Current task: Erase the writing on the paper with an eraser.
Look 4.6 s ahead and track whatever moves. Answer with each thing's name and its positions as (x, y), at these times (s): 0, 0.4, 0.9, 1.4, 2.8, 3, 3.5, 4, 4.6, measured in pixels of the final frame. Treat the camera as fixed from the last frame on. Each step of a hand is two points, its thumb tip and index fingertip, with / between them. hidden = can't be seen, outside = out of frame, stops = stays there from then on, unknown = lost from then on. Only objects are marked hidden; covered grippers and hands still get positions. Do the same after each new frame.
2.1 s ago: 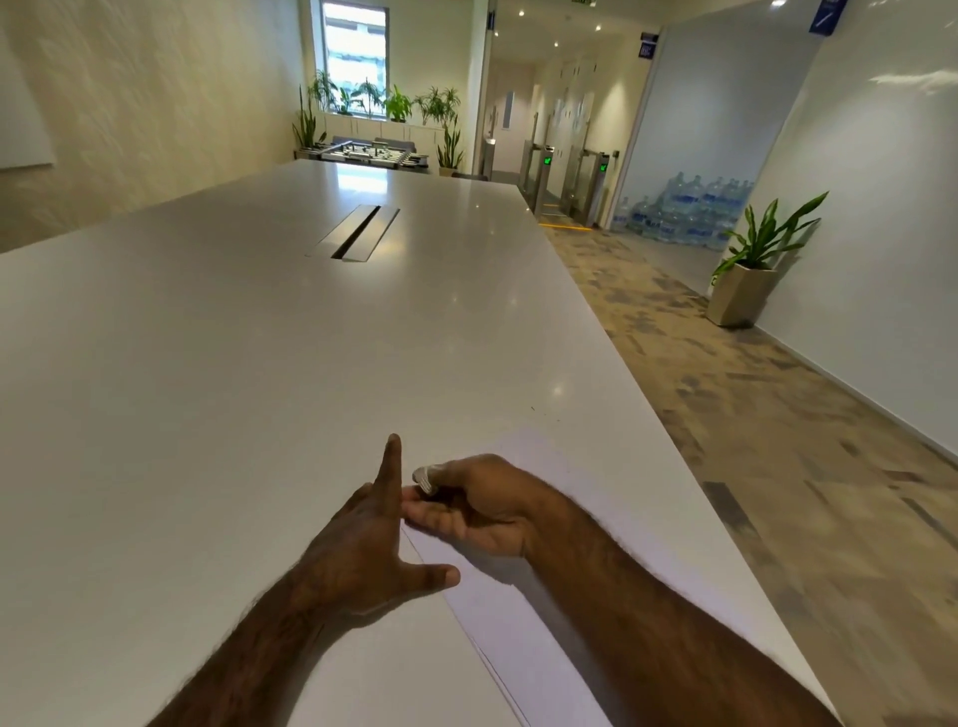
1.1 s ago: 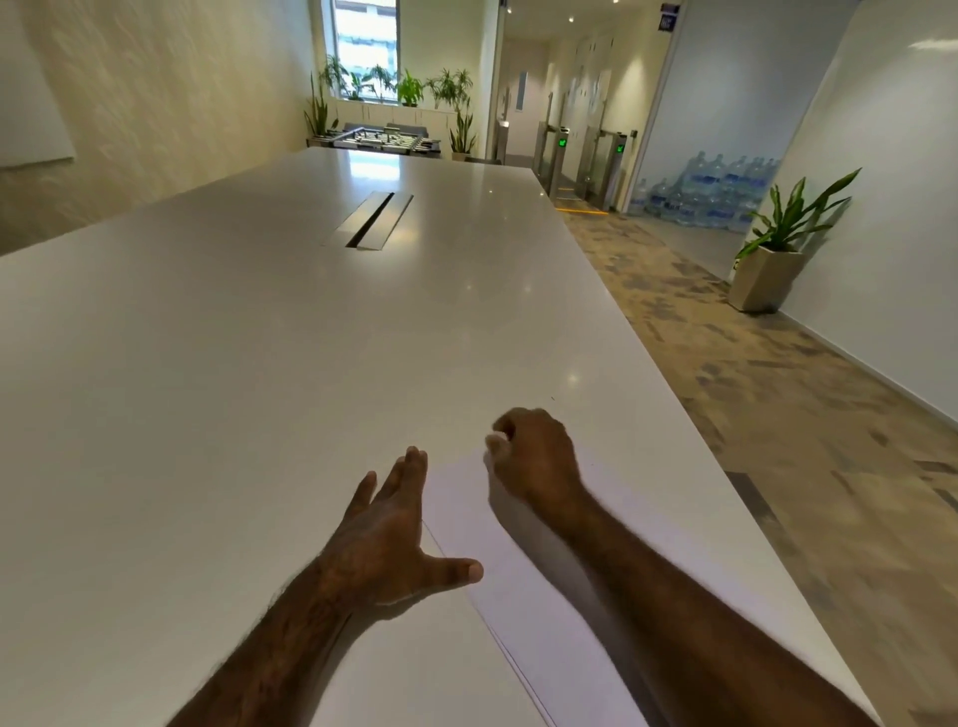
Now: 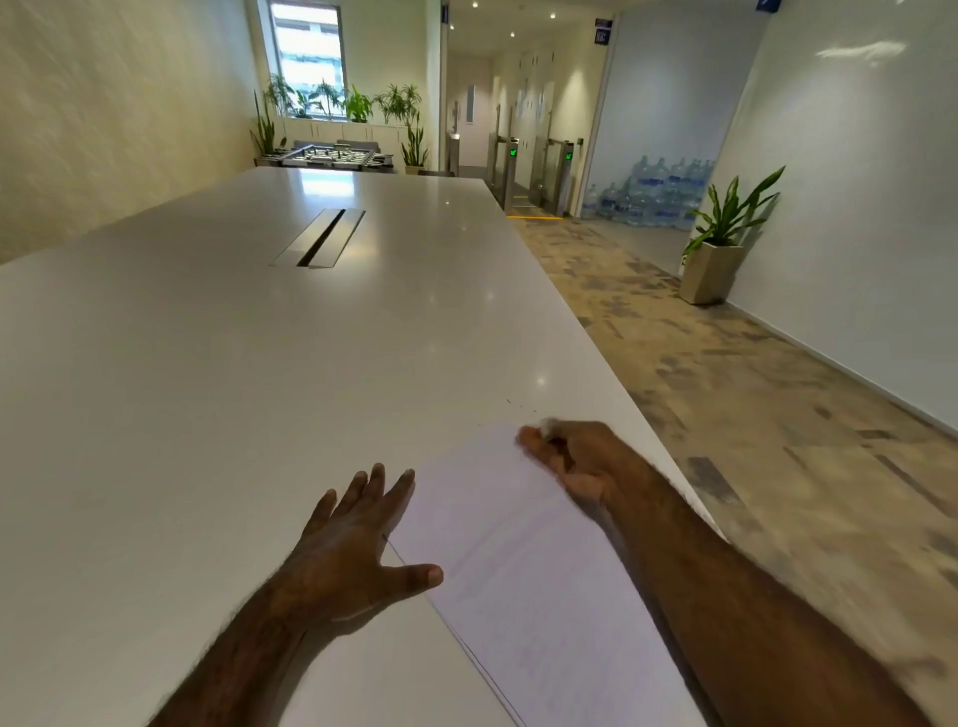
small white eraser: (548, 429) (552, 419) (570, 417) (521, 459) (452, 450) (521, 406) (548, 443) (559, 448) (525, 457)
left hand: (443, 574)/(409, 459) (443, 575)/(415, 462) (446, 574)/(423, 471) (454, 575)/(433, 478) (447, 566)/(428, 475) (436, 576)/(430, 475) (438, 568)/(430, 481) (476, 463)/(468, 458) (493, 458)/(509, 437)
right hand: (543, 434)/(533, 432) (551, 426)/(542, 425) (571, 415)/(569, 418) (524, 465)/(520, 469) (457, 456)/(454, 463) (520, 404)/(520, 411) (547, 442)/(549, 436) (558, 446)/(560, 439) (522, 447)/(521, 443)

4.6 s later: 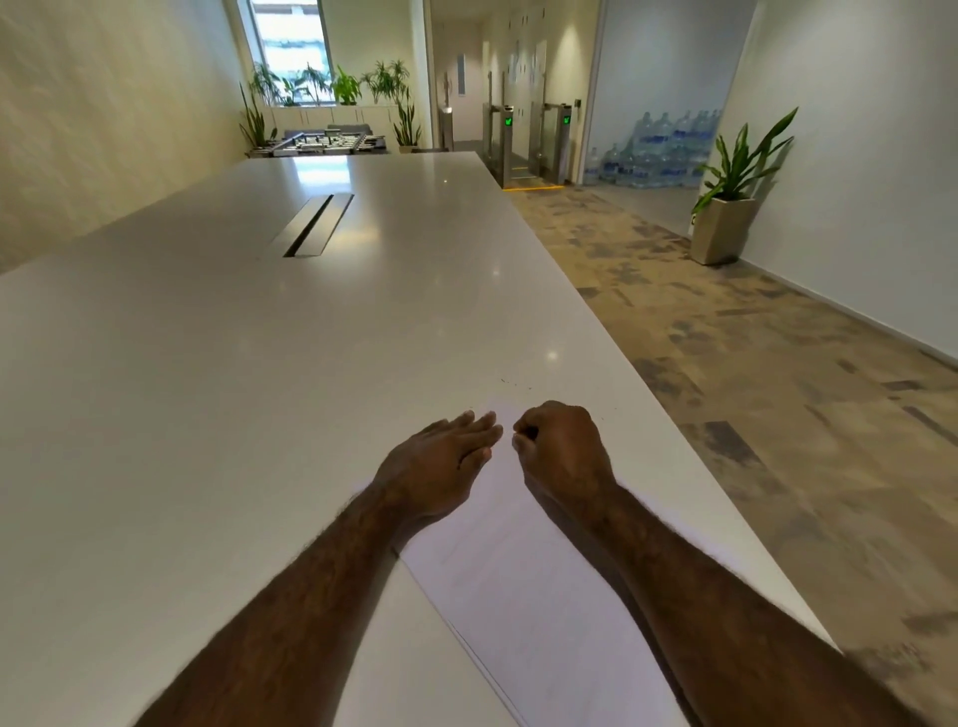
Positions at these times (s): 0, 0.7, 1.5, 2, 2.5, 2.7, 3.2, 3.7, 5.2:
small white eraser: (518, 438) hidden hidden (453, 568) (553, 470) (554, 474) (554, 468) (570, 456) (443, 534)
left hand: (484, 441)/(501, 418) (482, 442)/(497, 414) (485, 441)/(497, 406) (484, 441)/(497, 407) (489, 445)/(503, 412) (483, 436)/(493, 416) (457, 596)/(448, 459) (456, 605)/(450, 461) (455, 608)/(451, 461)
right hand: (513, 428)/(513, 424) (467, 528)/(466, 545) (472, 529)/(467, 539) (466, 568)/(453, 580) (550, 461)/(548, 463) (546, 465)/(550, 465) (546, 464)/(551, 464) (572, 455)/(568, 464) (459, 539)/(454, 548)

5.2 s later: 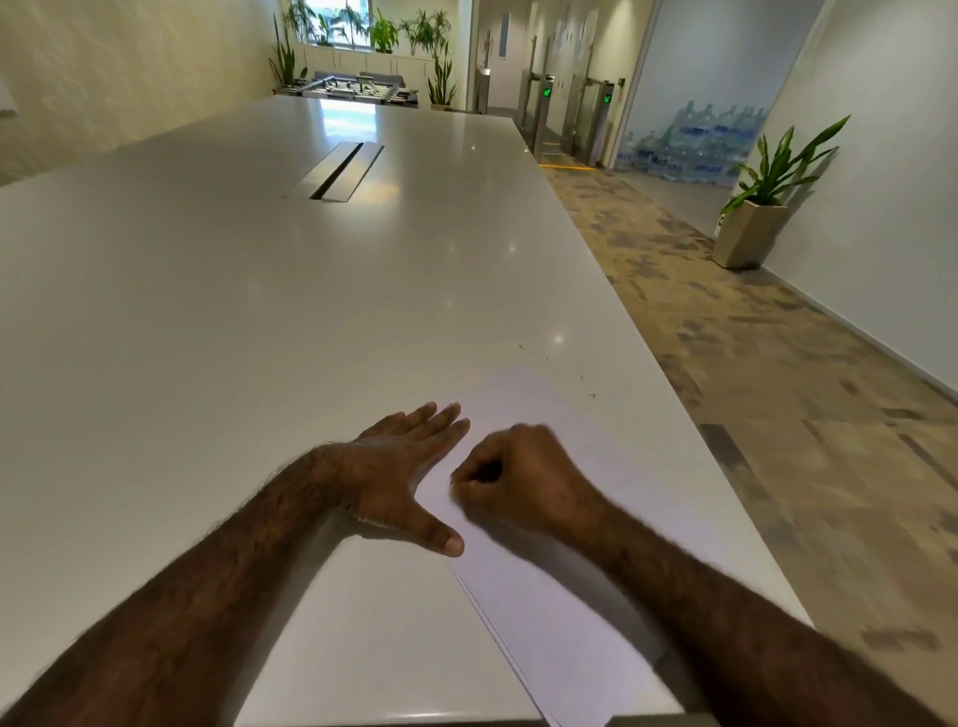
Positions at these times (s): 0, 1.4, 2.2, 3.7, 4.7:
small white eraser: (457, 483) (546, 394) hidden (573, 406) (547, 405)
right hand: (472, 489)/(466, 497) (547, 401)/(532, 399) (612, 371)/(606, 365) (571, 408)/(565, 409) (550, 406)/(536, 403)

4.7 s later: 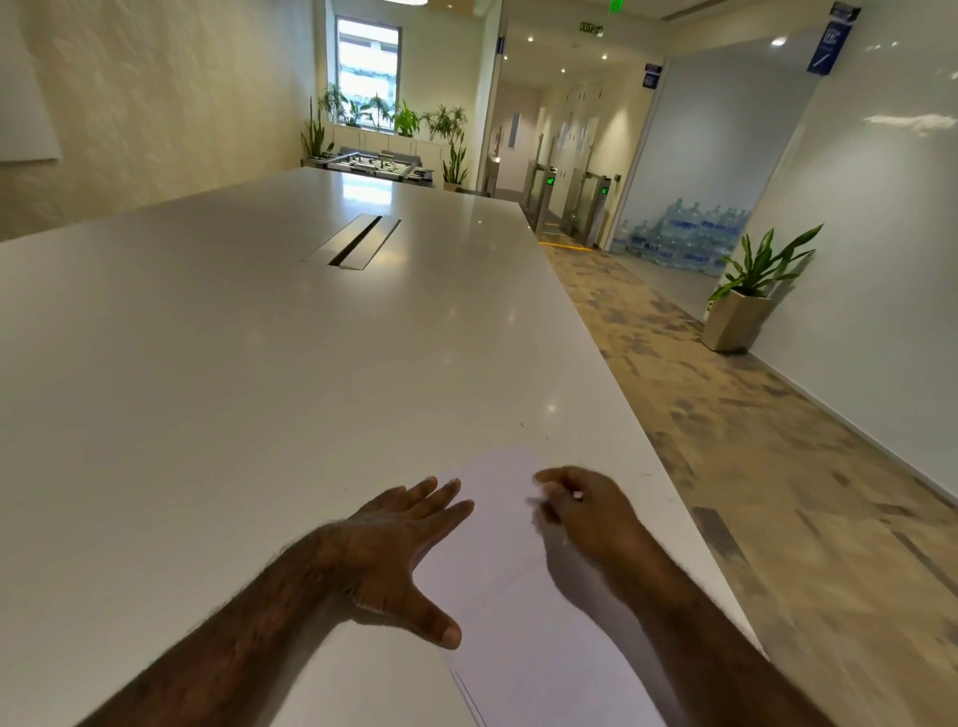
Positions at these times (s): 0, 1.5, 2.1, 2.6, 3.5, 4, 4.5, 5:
small white eraser: (545, 487) (504, 461) (633, 448) (655, 526) (631, 542) (632, 542) (602, 522) (582, 521)
white paper sheets: (536, 597) (536, 597) (536, 597) (536, 597) (536, 597) (542, 605) (489, 552) (467, 545)
left hand: (460, 636)/(472, 494) (463, 645)/(446, 464) (459, 644)/(466, 487) (453, 646)/(473, 501) (478, 523)/(424, 491) (450, 478)/(444, 475) (403, 449)/(407, 445) (394, 447)/(395, 422)
right hand: (548, 489)/(534, 485) (505, 480)/(489, 474) (637, 446)/(635, 433) (672, 522)/(649, 512) (638, 551)/(632, 529) (644, 538)/(632, 519) (616, 513)/(600, 511) (593, 521)/(582, 516)

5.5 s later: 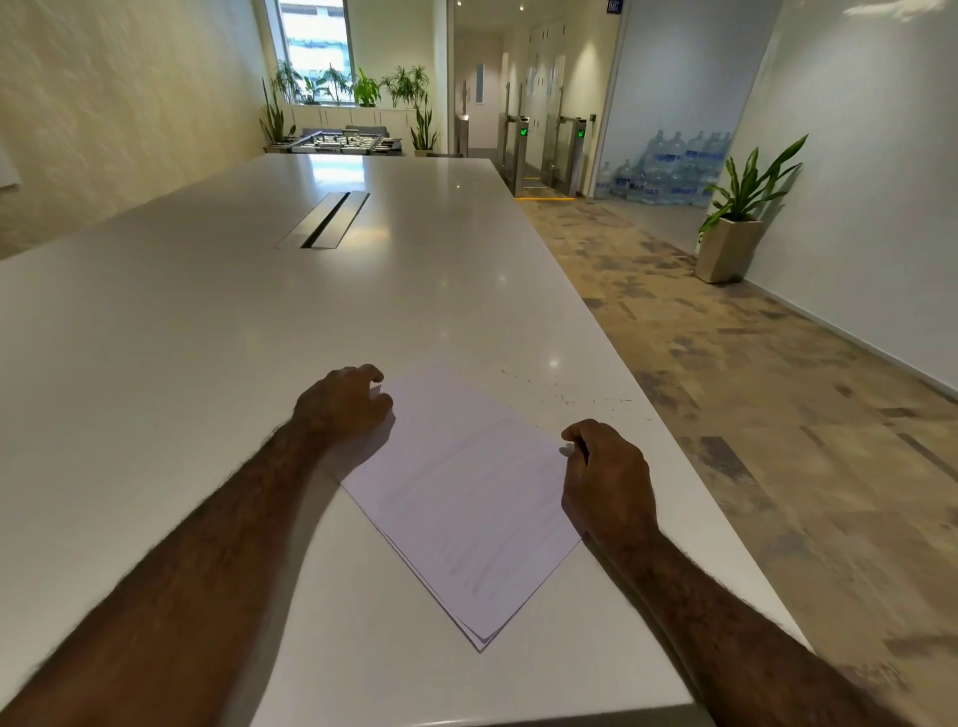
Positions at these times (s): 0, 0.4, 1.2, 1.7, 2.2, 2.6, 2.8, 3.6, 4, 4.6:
small white eraser: (569, 448) (567, 449) (464, 461) (397, 501) (400, 489) (457, 440) (445, 453) (441, 458) (405, 488) (415, 488)
left hand: (383, 393)/(381, 377) (410, 435)/(381, 377) (413, 421)/(426, 400) stops
right hand: (574, 444)/(567, 435) (574, 446)/(565, 436) (451, 455)/(458, 438) (388, 487)/(397, 485) (394, 476)/(404, 479) (446, 434)/(457, 441) (436, 449)/(447, 459) (436, 458)/(449, 468) (397, 483)/(406, 494) (412, 486)/(423, 496)

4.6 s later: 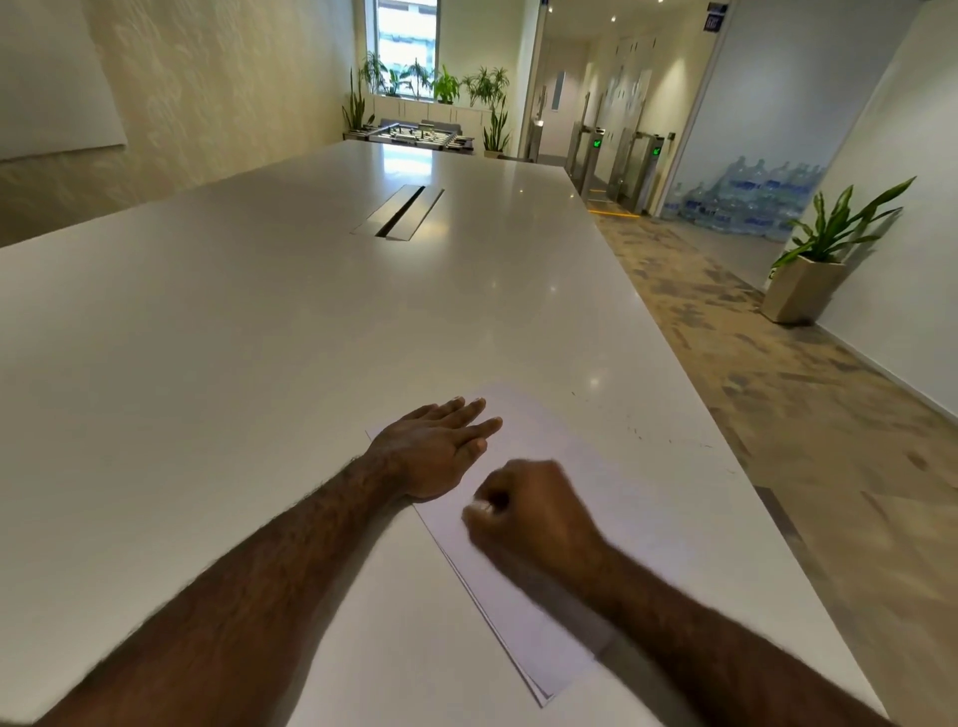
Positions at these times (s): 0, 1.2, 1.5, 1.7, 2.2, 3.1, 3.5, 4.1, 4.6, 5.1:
small white eraser: (479, 508) (482, 527) (517, 504) (567, 470) (519, 486) (555, 475) (450, 482) (548, 406) (608, 413) (588, 438)
left hand: (482, 435)/(500, 411) (500, 467)/(501, 416) (502, 466)/(502, 415) (503, 471)/(503, 419) (505, 467)/(504, 416) (465, 524)/(447, 441) (462, 554)/(434, 422) (469, 555)/(437, 422) (466, 549)/(441, 429) (479, 553)/(455, 434)
right hand: (478, 506)/(486, 518) (478, 521)/(484, 536) (515, 498)/(522, 515) (564, 462)/(574, 482) (513, 482)/(518, 496) (552, 462)/(563, 471) (449, 478)/(439, 494) (543, 416)/(527, 420) (608, 421)/(592, 421) (590, 436)/(594, 444)

